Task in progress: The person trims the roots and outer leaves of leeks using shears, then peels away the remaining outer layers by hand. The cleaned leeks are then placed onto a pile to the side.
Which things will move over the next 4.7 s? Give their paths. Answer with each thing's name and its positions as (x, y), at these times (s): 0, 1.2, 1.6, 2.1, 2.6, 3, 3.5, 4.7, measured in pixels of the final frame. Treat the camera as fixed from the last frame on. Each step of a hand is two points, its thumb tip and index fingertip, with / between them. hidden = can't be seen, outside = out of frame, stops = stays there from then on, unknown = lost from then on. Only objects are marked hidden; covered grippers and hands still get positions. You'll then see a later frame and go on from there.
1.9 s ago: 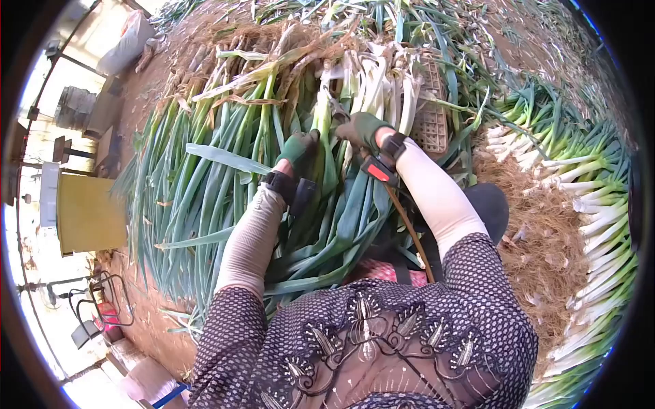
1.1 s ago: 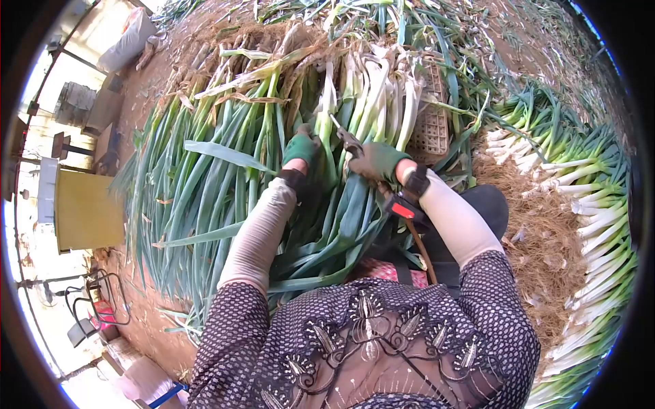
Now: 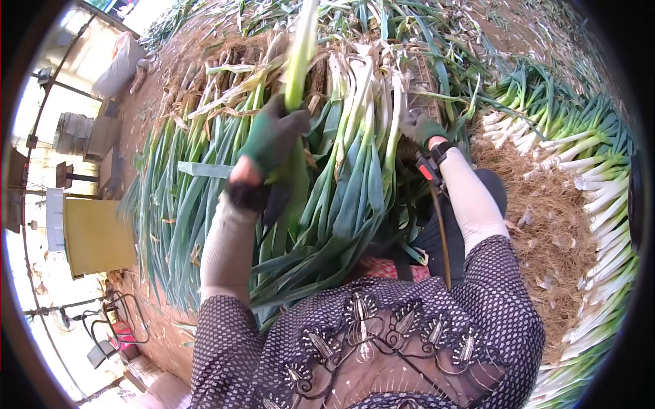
thick bunch of leeks: (355, 138) (383, 140) (367, 135) (352, 134) (325, 108) (269, 137) (453, 230) (340, 217)
leek skins with long green leaves: hidden hidden hidden hidden hidden hidden (448, 158) (528, 41)
left hand: (308, 115)/(304, 112) (286, 115)/(290, 113) (317, 118)/(314, 120) (343, 129)/(328, 121) (320, 66)/(332, 68) (252, 64)/(260, 45) (375, 234)/(404, 132) (332, 216)/(350, 171)
right hand: (401, 122)/(415, 117) (380, 122)/(369, 122) (367, 132)/(361, 128) (351, 134)/(355, 135) (315, 132)/(327, 102) (286, 175)/(289, 113) (554, 53)/outside (574, 55)/(576, 48)

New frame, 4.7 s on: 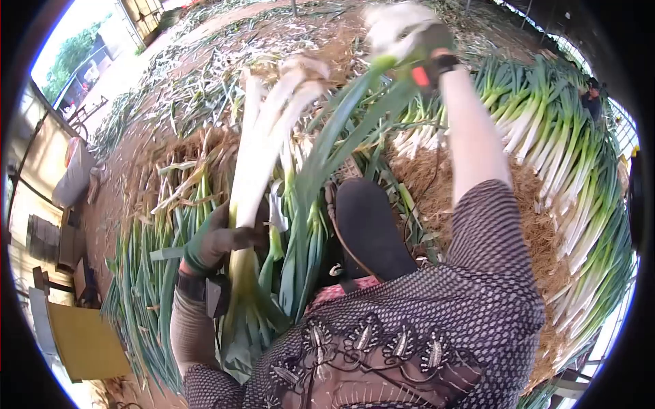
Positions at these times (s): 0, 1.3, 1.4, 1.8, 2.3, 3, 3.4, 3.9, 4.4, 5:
thick bunch of leeks: (246, 225) (259, 230) (261, 231) (297, 211) (390, 66) (550, 128) (544, 124) hidden hidden hidden
bunch of three leeks: (295, 210) (295, 210) (295, 210) (295, 210) (295, 210) (295, 210) (295, 210) (292, 206) (287, 203) (276, 210)
leek skins with long green leaves: (384, 56) (249, 31) hidden hidden hidden hidden hidden hidden hidden hidden
left hand: (250, 236)/(259, 208) (275, 228)/(262, 211) (276, 230)/(263, 211) (304, 238)/(299, 200) (188, 129)/(202, 102) (291, 223)/(284, 215) (318, 224)/(295, 218) (297, 231)/(290, 226) (294, 224)/(282, 216) (273, 209)/(272, 204)
right hand: (423, 40)/(425, 33) (295, 44)/(278, 42) (283, 81)/(273, 77) (298, 200)/(260, 196) (448, 47)/(441, 34) (540, 139)/(553, 137) (535, 135)/(550, 133) (339, 189)/(332, 188) (307, 212)/(313, 212) (303, 189)/(294, 192)

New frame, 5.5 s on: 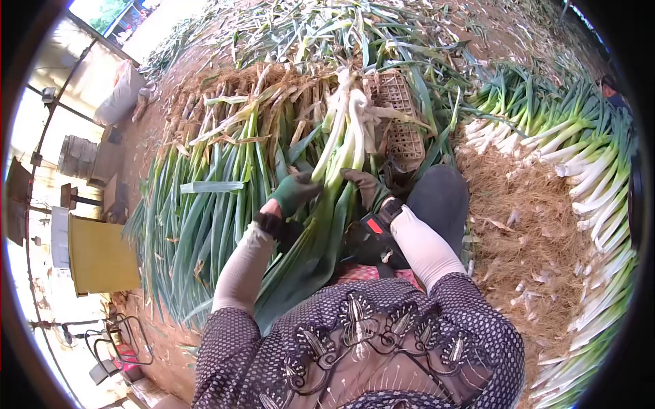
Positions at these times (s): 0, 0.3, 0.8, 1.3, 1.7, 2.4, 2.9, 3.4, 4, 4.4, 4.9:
bunch of three leeks: (333, 179) (330, 184) (322, 172) (287, 171) (278, 212) (296, 230) (296, 207) (332, 229) (331, 217) (347, 227) (345, 228)
leek skins with yellowed leaves: hidden hidden hidden hidden hidden (451, 80) (522, 134) (439, 110) (480, 96) (434, 140) (479, 105)
left hand: (321, 185)/(322, 186) (317, 188)/(315, 190) (327, 164)/(325, 168) (302, 151)/(302, 135) (283, 225)/(302, 183) (304, 247)/(316, 211) (311, 219)/(310, 187) (341, 254)/(328, 225) (341, 241)/(323, 205) (351, 245)/(360, 209) (348, 248)/(359, 213)
right hand: (346, 169)/(336, 171) (342, 173)/(334, 171) (348, 174)/(345, 174) (287, 213)/(292, 175) (410, 51)/(414, 25) (476, 43)/(470, 36) (533, 120)/(526, 108) (424, 98)/(418, 83) (472, 94)/(464, 90) (417, 130)/(410, 128) (479, 88)/(477, 87)

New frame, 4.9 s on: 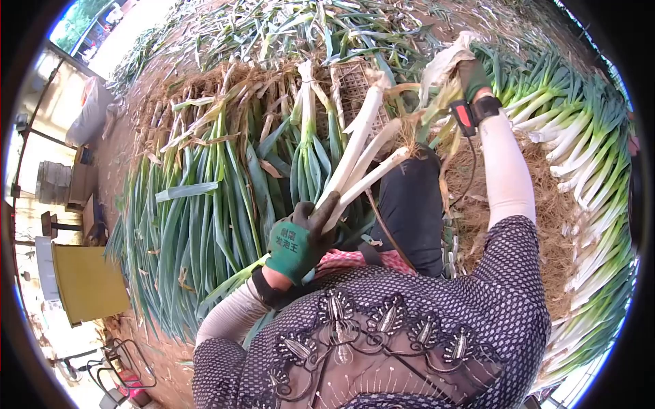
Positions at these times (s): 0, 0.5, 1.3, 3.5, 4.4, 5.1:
bunch of three leeks: (323, 213) (304, 205) (285, 201) hidden hidden hidden
pair of leeks: (308, 141) (308, 141) (308, 141) (308, 141) (290, 153) (219, 153)
leek skins with yellowed leaves: (445, 80) (440, 86) (463, 93) hidden hidden hidden
left hand: (329, 233)/(335, 195) (311, 220)/(297, 181) (294, 218)/(287, 181) (321, 162)/(295, 145) (297, 167)/(285, 161) (226, 173)/(227, 157)
right hand: (444, 63)/(441, 63) (442, 84)/(447, 80) (457, 83)/(476, 69) (479, 110)/(474, 99) (329, 164)/(339, 164) (356, 88)/(357, 92)

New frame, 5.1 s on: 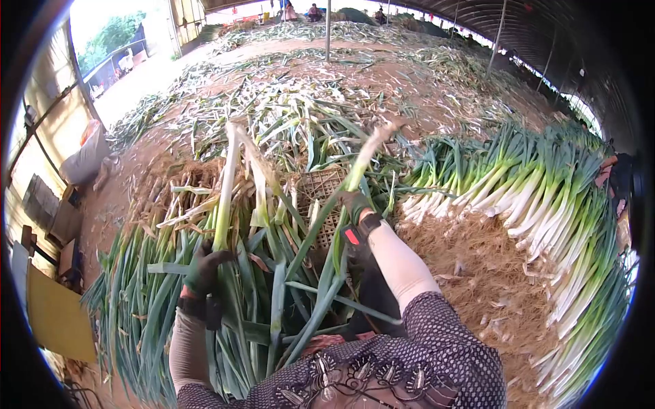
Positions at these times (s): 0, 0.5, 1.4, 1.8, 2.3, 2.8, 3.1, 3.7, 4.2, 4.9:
pair of leeks: (221, 240) (275, 228) (250, 255) (275, 308) (242, 306) (233, 312) (229, 305) (251, 306) (245, 311) (267, 314)
strip of leek skin and leaf: hidden hidden hidden hidden hidden hidden hidden (313, 207) (388, 158) (367, 107)
left hand: (229, 258)/(230, 245) (269, 253)/(265, 241) (263, 263)/(263, 256) (281, 335)/(286, 317) (251, 335)/(254, 318) (240, 340)/(246, 323) (236, 328)/(242, 312) (260, 326)/(257, 309) (253, 339)/(255, 322) (273, 325)/(276, 321)
right hand: (335, 196)/(335, 199) (282, 218)/(287, 216) (307, 194)/(301, 194) (330, 152)/(300, 170) (320, 134)/(319, 141) (274, 210)/(269, 200) (274, 224)/(269, 224) (319, 217)/(315, 204) (388, 156)/(390, 145) (450, 352)/(457, 349)

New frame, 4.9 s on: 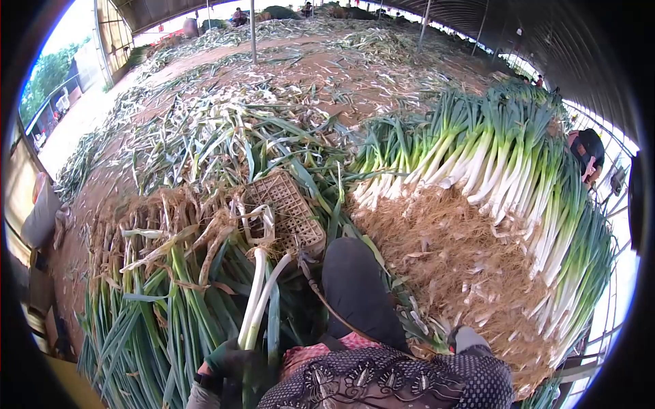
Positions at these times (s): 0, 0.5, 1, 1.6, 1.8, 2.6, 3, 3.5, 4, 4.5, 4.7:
metal shears with hose: (301, 256) (301, 256) (301, 256) (301, 256) (301, 256) (301, 256) (301, 256) (300, 249) (282, 260) stops
pair of leeks: (247, 343) (254, 338) (304, 227) (544, 172) (521, 162) (521, 162) (521, 162) hidden hidden hidden hidden
bunch of unpeeled leeks: (182, 291) (182, 291) (182, 291) (182, 291) (182, 291) (182, 291) (182, 291) (182, 291) (182, 291) (181, 299) (195, 318)
strip of leek skin and leaf: (309, 114) (295, 62) (305, 143) (309, 172) stops
left hand: (256, 353)/(257, 347) (269, 347)/(268, 338) (231, 288)/(223, 257) (221, 280)/(223, 273) (258, 301)/(257, 294) (283, 311)/(260, 306) (274, 314)/(262, 308) (265, 309)/(255, 304) (156, 289)/(140, 279) (175, 300)/(167, 295) (199, 322)/(191, 316)
right hand: (440, 326)/(446, 321) (262, 206)/(244, 160) (354, 193)/(356, 189) (530, 177)/(539, 183) (520, 200)/(530, 202) (374, 231)/(373, 215) (299, 285)/(300, 269) (303, 263)/(302, 251) (294, 282)/(293, 251) (296, 287)/(298, 258) (293, 286)/(298, 260)

